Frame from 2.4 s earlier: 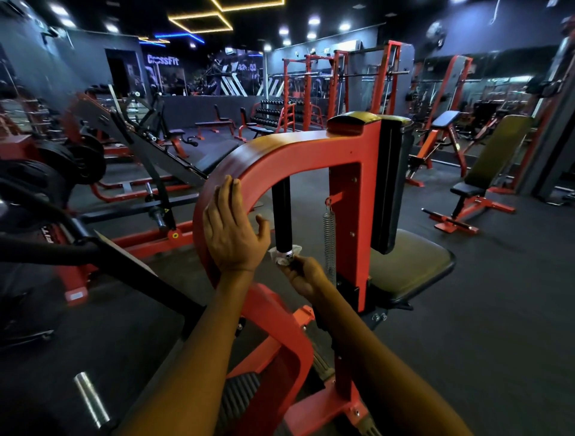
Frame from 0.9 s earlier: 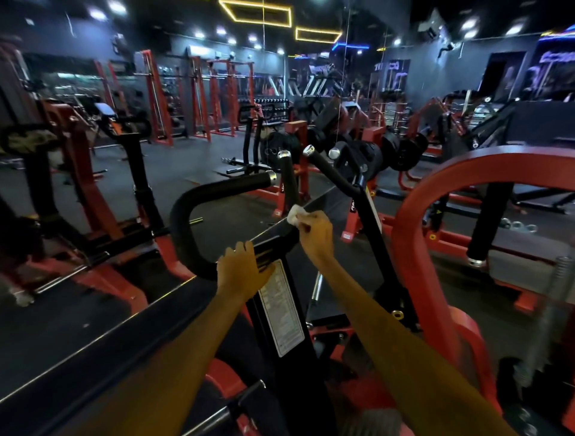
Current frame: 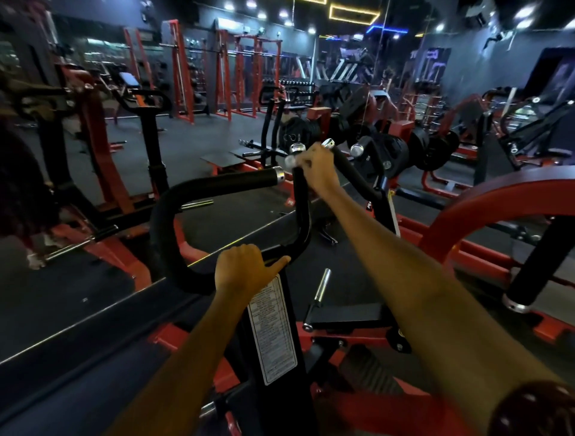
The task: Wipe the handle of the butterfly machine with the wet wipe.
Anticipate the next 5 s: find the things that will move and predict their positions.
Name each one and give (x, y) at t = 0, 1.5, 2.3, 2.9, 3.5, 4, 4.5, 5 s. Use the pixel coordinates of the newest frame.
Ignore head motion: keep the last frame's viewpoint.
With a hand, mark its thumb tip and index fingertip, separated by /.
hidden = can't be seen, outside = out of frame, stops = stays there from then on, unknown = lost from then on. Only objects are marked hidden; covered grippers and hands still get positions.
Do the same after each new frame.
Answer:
white wet wipe: (292, 161) (302, 178) (293, 196) (286, 240) (303, 154) (309, 205) (298, 248) (300, 230)
left hand: (291, 255)/(254, 270) (286, 246)/(254, 269) (273, 239)/(250, 271) (263, 239)/(252, 270) (260, 245)/(251, 265) (262, 245)/(252, 265) stops
right hand: (302, 162)/(299, 165) (312, 181)/(309, 179) (305, 203)/(290, 192) (291, 244)/(287, 242) (312, 171)/(308, 158) (315, 223)/(313, 209) (299, 259)/(295, 248) (298, 244)/(294, 230)

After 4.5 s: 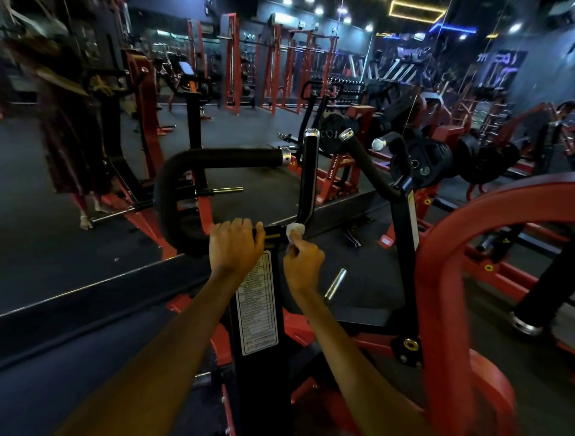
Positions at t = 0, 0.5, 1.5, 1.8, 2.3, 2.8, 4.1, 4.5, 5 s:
white wet wipe: (295, 231) (299, 213) (299, 240) (303, 236) (316, 175) (311, 130) (295, 209) (270, 148) (232, 152)
left hand: (258, 222)/(246, 242) (260, 224)/(243, 235) (259, 226)/(243, 240) (259, 224)/(243, 241) (258, 223)/(244, 239) (257, 223)/(243, 239) (258, 225)/(244, 232) (255, 232)/(241, 224) (246, 237)/(221, 237)
right hand: (294, 242)/(292, 230) (295, 227)/(293, 213) (294, 237)/(295, 233) (301, 232)/(302, 228) (320, 178)/(317, 172) (321, 139)/(314, 136) (302, 219)/(291, 208) (283, 158)/(276, 144) (252, 164)/(235, 148)

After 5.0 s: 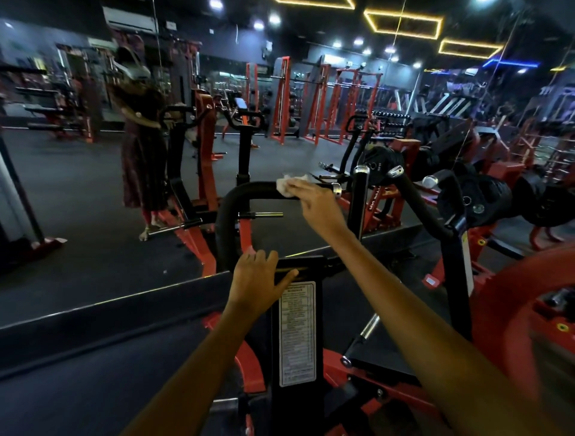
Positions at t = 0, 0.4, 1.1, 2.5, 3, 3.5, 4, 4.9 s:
white wet wipe: (287, 185) (271, 184) (303, 191) (251, 180) (219, 205) (216, 229) (243, 194) (218, 259)
left hand: (294, 266)/(269, 263) (296, 267)/(273, 258) (292, 274)/(269, 259) (291, 280)/(271, 249) (286, 299)/(268, 259) (264, 312)/(262, 268) (249, 305)/(245, 263) (200, 203)/(220, 201)
right hand: (305, 197)/(291, 182) (283, 198)/(272, 185) (317, 200)/(303, 187) (264, 189)/(247, 176) (238, 215)/(211, 209) (244, 222)/(219, 225) (273, 204)/(245, 198) (234, 267)/(219, 258)

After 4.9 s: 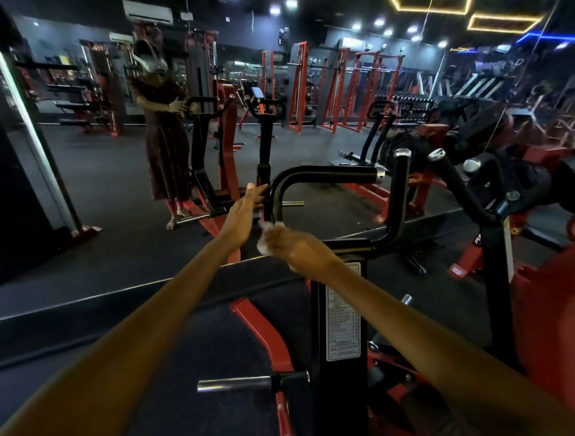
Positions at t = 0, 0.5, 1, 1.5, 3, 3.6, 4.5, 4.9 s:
white wet wipe: (266, 241) (289, 247) (376, 186) (300, 180) (313, 240) (369, 238) (376, 249) (384, 233)
left hand: (251, 187)/(266, 186) (271, 183)/(274, 173) (273, 188)/(274, 173) (271, 186)/(274, 173) (278, 210)/(268, 174) (295, 219)/(299, 198) (329, 238)/(304, 248) (328, 239)/(302, 248)
right hand: (282, 249)/(267, 240) (304, 252)/(290, 249) (375, 189)/(380, 185) (292, 191)/(291, 187) (308, 273)/(305, 245) (372, 246)/(372, 234) (374, 248)/(371, 242) (380, 241)/(379, 234)

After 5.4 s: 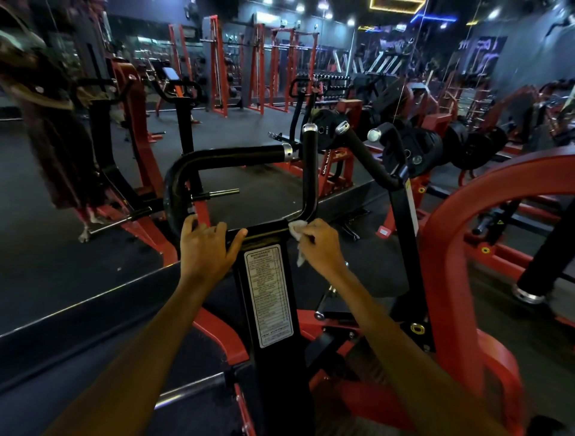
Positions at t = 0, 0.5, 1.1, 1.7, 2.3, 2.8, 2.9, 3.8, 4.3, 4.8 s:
white wet wipe: (297, 232) (267, 234) (284, 217) (300, 238) (315, 213) (308, 164) (311, 134) (315, 148) (302, 142) (300, 190)
left hand: (240, 224)/(219, 239) (240, 225)/(220, 238) (240, 222)/(222, 239) (275, 222)/(257, 235) stops
right hand: (305, 230)/(297, 229) (273, 248)/(265, 234) (292, 232)/(289, 217) (300, 236)/(301, 230) (311, 219)/(312, 218) (315, 153)/(311, 153) (316, 134)/(311, 137) (322, 146)/(318, 149) (310, 143)/(303, 147) (307, 198)/(302, 199)

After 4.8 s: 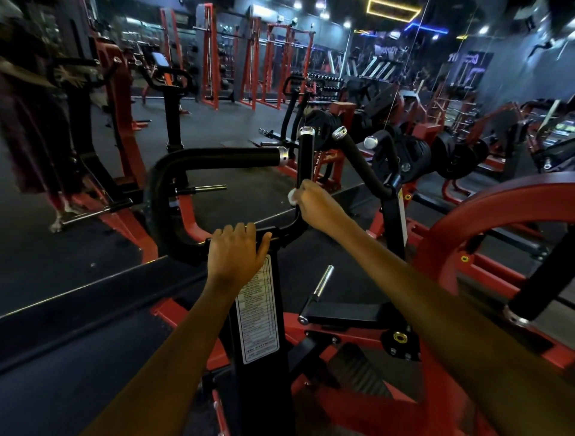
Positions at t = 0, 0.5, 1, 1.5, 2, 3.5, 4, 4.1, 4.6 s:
white wet wipe: (294, 197) (314, 125) (304, 158) (299, 224) (295, 214) (140, 194) (256, 154) (264, 154) (149, 176)
left hand: (266, 231)/(246, 239) (266, 230)/(246, 241) (265, 231)/(247, 242) (266, 231)/(247, 237) (261, 244)/(242, 226) (245, 285)/(218, 229) (236, 282)/(216, 242) (234, 282)/(216, 242) (134, 244)/(111, 222)
right hand: (300, 206)/(295, 206) (322, 133)/(316, 123) (315, 164)/(305, 157) (306, 226)/(300, 216) (298, 221)/(293, 214) (164, 199)/(143, 206) (278, 156)/(261, 148) (281, 155)/(266, 151) (173, 178)/(151, 183)

